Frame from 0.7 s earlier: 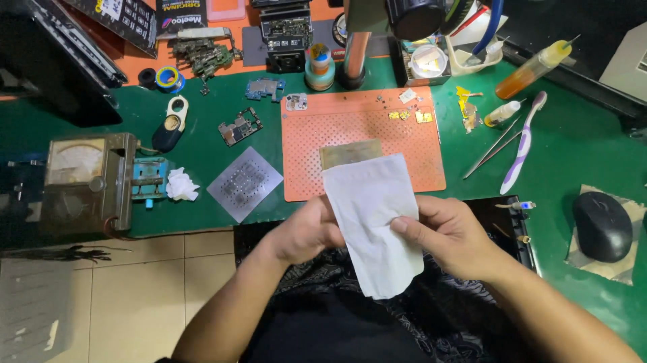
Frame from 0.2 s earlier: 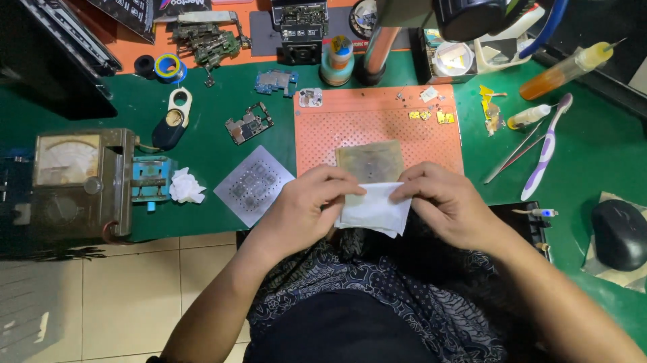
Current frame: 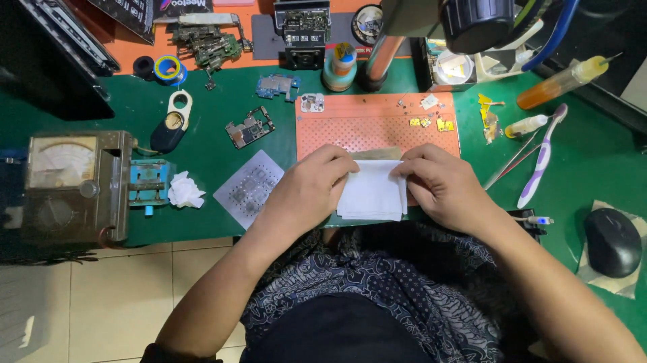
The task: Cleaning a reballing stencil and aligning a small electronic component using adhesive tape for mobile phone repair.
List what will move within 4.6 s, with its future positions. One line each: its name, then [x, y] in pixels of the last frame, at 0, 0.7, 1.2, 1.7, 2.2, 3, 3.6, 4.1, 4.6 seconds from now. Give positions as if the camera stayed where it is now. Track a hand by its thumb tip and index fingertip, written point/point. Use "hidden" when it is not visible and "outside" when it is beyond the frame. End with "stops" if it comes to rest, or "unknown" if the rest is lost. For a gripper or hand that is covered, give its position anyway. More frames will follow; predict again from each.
square metal reballing stencil: [253, 190] [253, 190] [250, 200] [373, 172] [369, 183] [369, 187] stops
left hand: [340, 168]/[356, 170] [349, 216]/[330, 157] [243, 235]/[248, 224] [357, 193]/[369, 189] [346, 192]/[358, 191] [354, 198]/[355, 185] [357, 183]/[359, 154] [361, 184]/[357, 163] [377, 207]/[372, 174]
right hand: [409, 175]/[395, 170] [343, 249]/[361, 168] [350, 256]/[366, 168] [392, 239]/[410, 196] [376, 233]/[382, 192] [387, 215]/[380, 195] [395, 218]/[379, 203] [390, 219]/[380, 202] [385, 224]/[386, 192]

